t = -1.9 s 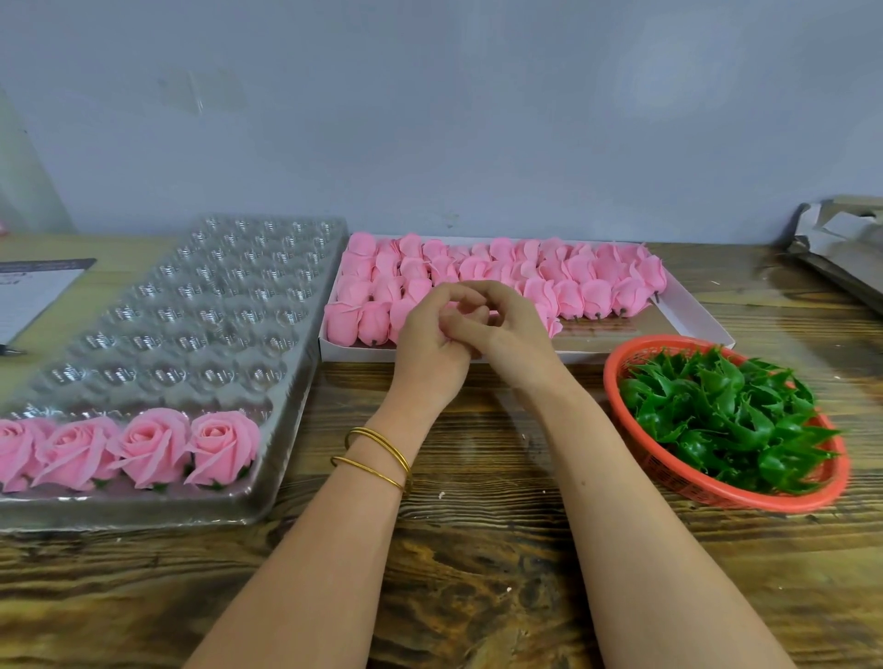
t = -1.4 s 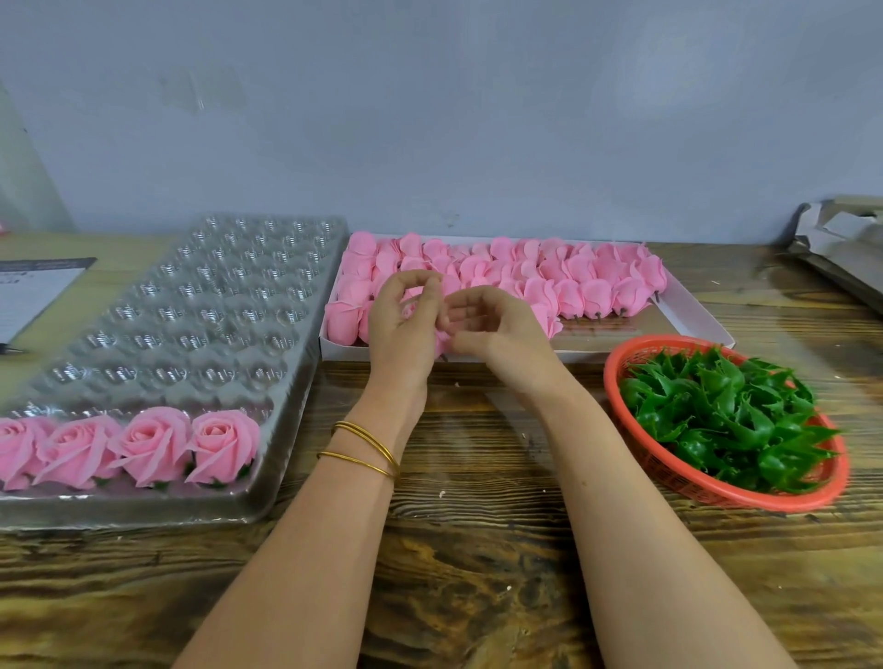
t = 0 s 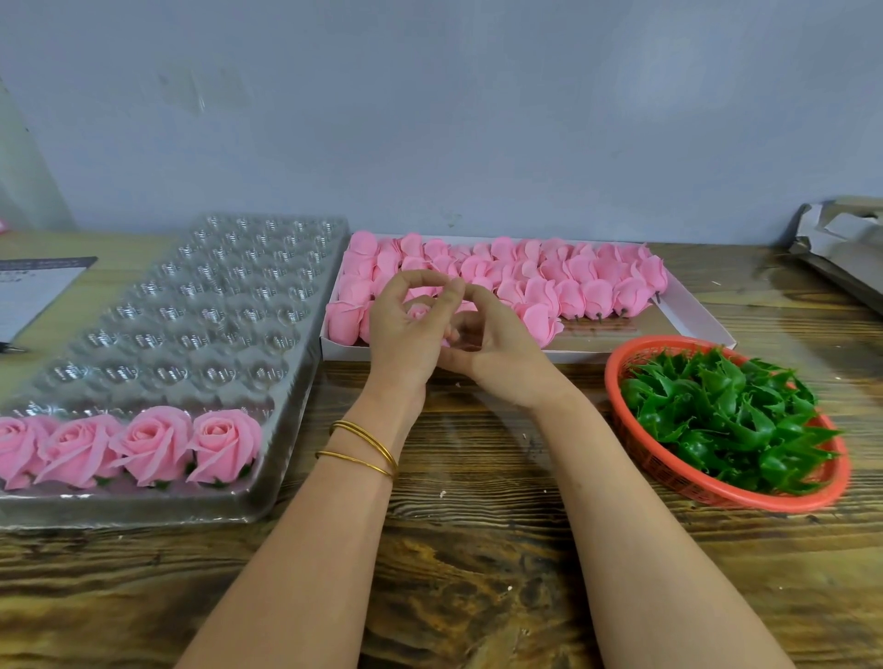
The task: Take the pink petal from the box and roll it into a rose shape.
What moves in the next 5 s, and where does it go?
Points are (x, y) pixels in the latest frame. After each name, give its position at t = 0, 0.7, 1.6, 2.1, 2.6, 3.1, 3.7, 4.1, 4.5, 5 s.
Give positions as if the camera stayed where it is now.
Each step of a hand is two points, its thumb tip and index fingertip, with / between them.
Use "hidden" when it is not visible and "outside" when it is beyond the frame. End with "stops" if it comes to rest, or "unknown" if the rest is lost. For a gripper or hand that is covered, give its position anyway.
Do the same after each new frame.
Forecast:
pink rose bud: (422, 312) (432, 317) (416, 327) (416, 326) (431, 301) (443, 312) (437, 310) (445, 320) (442, 322) (417, 303)
left hand: (464, 275)/(452, 274) (463, 296)/(456, 284) (425, 274)/(423, 279) (404, 258)/(424, 280) (477, 288)/(444, 273) (496, 316)/(490, 318) (469, 294)/(469, 300) (483, 310)/(489, 292) (486, 304)/(493, 295) (458, 274)/(467, 299)
right hand: (424, 350)/(435, 291) (458, 305)/(449, 290) (424, 355)/(418, 323) (416, 357)/(416, 337) (437, 336)/(435, 329) (447, 351)/(437, 335) (455, 288)/(451, 293) (446, 305)/(445, 305) (442, 309)/(445, 306) (444, 339)/(441, 311)

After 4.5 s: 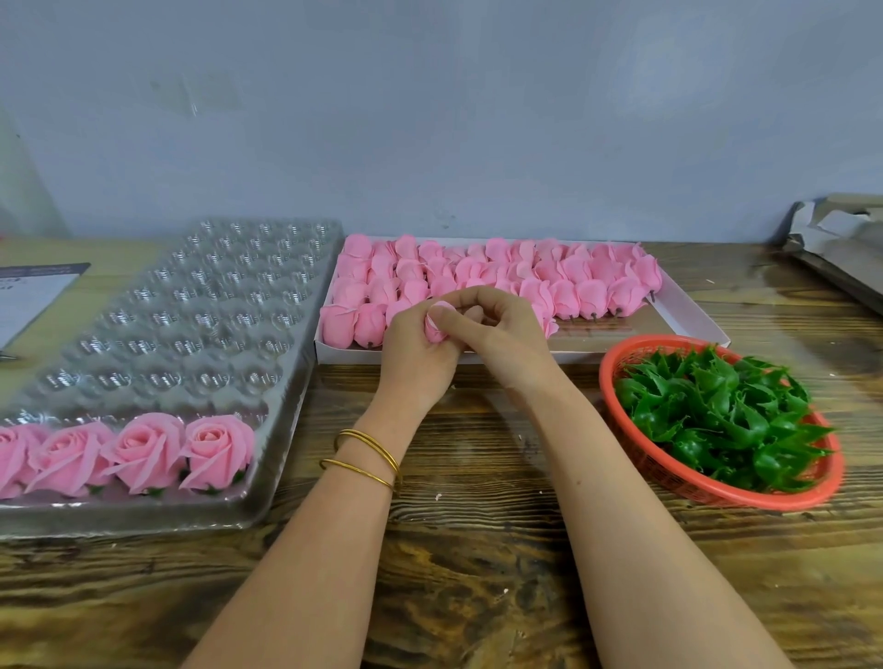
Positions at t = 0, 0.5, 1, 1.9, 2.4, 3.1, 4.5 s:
pink rose bud: (436, 324) (410, 306) (415, 310) (422, 310) (436, 320) (434, 326) (422, 313)
left hand: (480, 306)/(486, 296) (451, 276)/(460, 301) (459, 285)/(466, 304) (465, 292)/(471, 306) (473, 303)/(483, 288) (473, 303)/(479, 297) (470, 290)/(466, 311)
right hand: (436, 312)/(439, 308) (438, 342)/(434, 314) (420, 348)/(418, 325) (433, 354)/(426, 329) (439, 299)/(440, 304) (432, 314)/(436, 307) (431, 354)/(425, 317)

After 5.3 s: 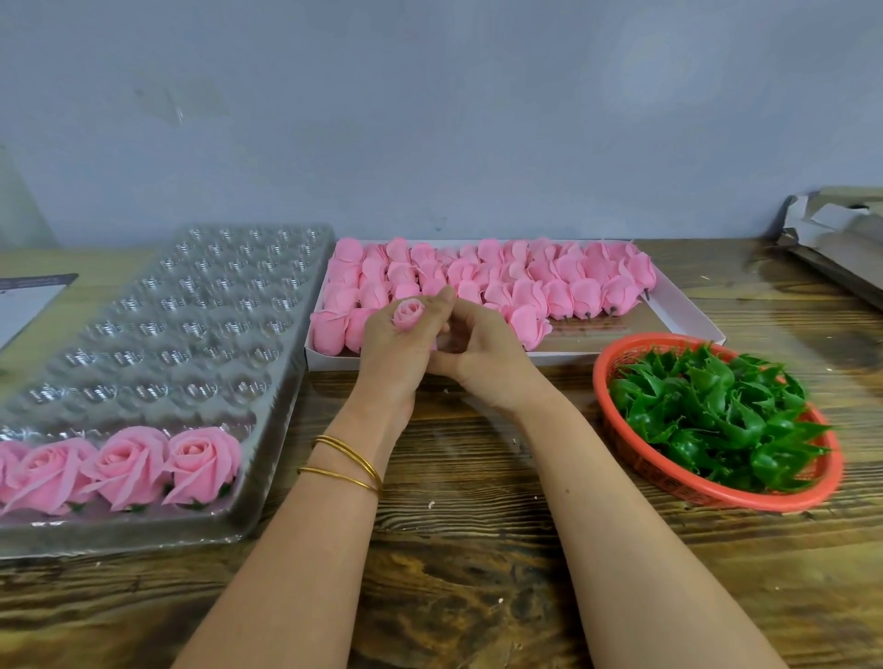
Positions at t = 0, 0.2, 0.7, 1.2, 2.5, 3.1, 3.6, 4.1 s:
left hand: (453, 289)/(460, 307) (461, 294)/(463, 307) (442, 278)/(446, 328) (456, 288)/(461, 311) (445, 277)/(451, 325) (440, 280)/(446, 330) (450, 284)/(460, 312) (438, 280)/(449, 323)

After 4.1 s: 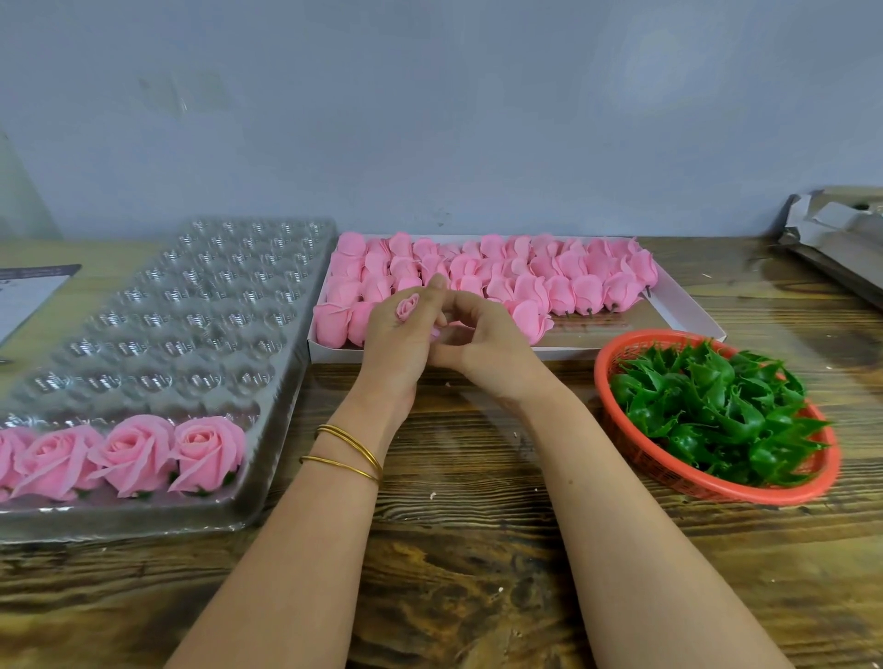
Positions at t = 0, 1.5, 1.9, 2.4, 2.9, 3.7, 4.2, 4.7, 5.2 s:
pink rose bud: (410, 309) (426, 327) (432, 324) (412, 313) (404, 311) (406, 315) (406, 310) (405, 313) (403, 303)
left hand: (441, 274)/(452, 316) (467, 300)/(479, 325) (472, 301)/(479, 322) (439, 286)/(447, 328) (429, 267)/(438, 310) (434, 274)/(431, 328) (448, 280)/(460, 308) (434, 276)/(438, 315) (443, 282)/(456, 292)
right hand: (414, 352)/(413, 314) (423, 316)/(434, 307) (421, 321)/(430, 300) (440, 285)/(430, 301) (415, 363)/(419, 323) (415, 361)/(406, 329) (417, 347)/(406, 312) (406, 361)/(415, 328) (413, 346)/(401, 307)

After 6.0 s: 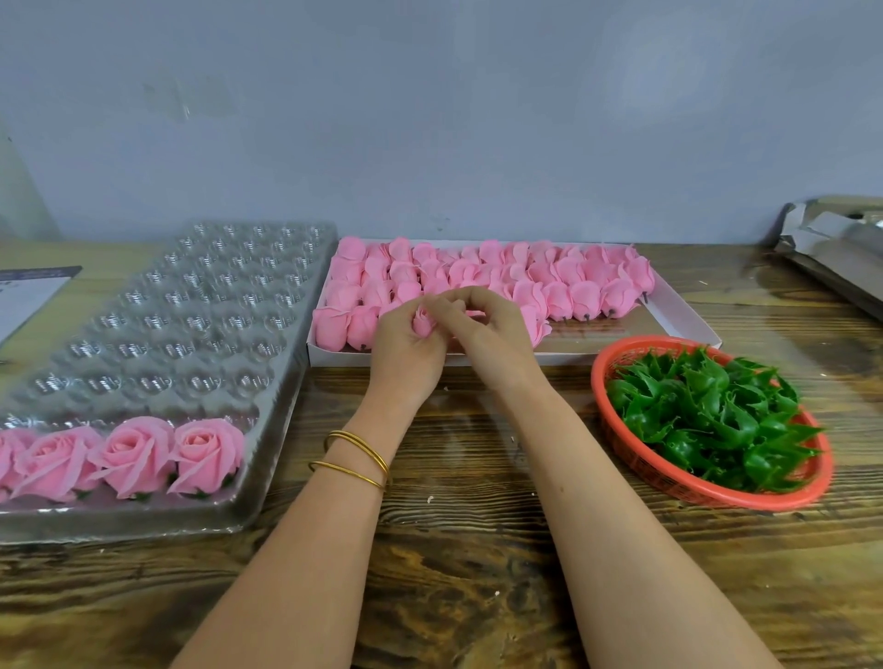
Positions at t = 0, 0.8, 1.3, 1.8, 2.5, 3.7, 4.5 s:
pink rose bud: (424, 321) (419, 328) (419, 328) (401, 313) stops
left hand: (457, 299)/(472, 294) (457, 297)/(471, 317) (454, 296)/(472, 308) (427, 276)/(443, 311) (446, 282)/(455, 308) (441, 276)/(453, 307) (450, 288)/(455, 297)
right hand: (428, 304)/(430, 309) (418, 315)/(426, 317) (417, 314)/(425, 315) (429, 346)/(424, 319) (414, 348)/(401, 306) (410, 355)/(408, 316) (431, 344)/(417, 307)

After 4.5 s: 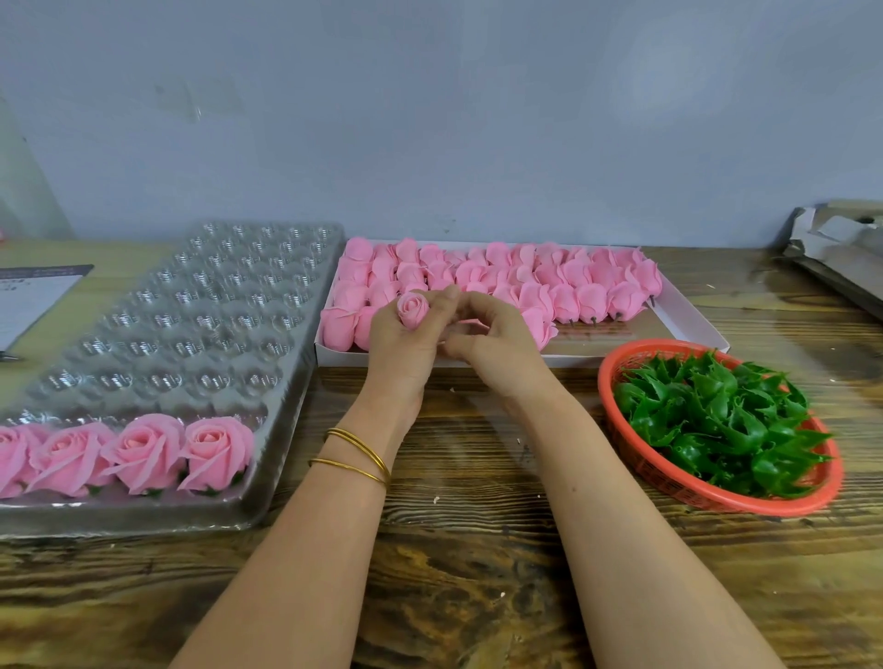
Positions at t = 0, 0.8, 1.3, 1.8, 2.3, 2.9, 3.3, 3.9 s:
pink rose bud: (413, 309) (428, 325) (431, 333) (412, 315) stops
left hand: (457, 289)/(462, 298) (470, 297)/(480, 311) (473, 300)/(487, 305) (448, 277)/(460, 310) (453, 282)/(467, 308) (446, 278)/(443, 325) (454, 281)/(461, 315) (449, 282)/(449, 331)
right hand: (438, 345)/(424, 308) (431, 310)/(441, 305) (431, 316)/(439, 308) (434, 336)/(438, 313) (423, 352)/(427, 324) (421, 362)/(412, 325) (422, 352)/(420, 320) (423, 357)/(412, 319)

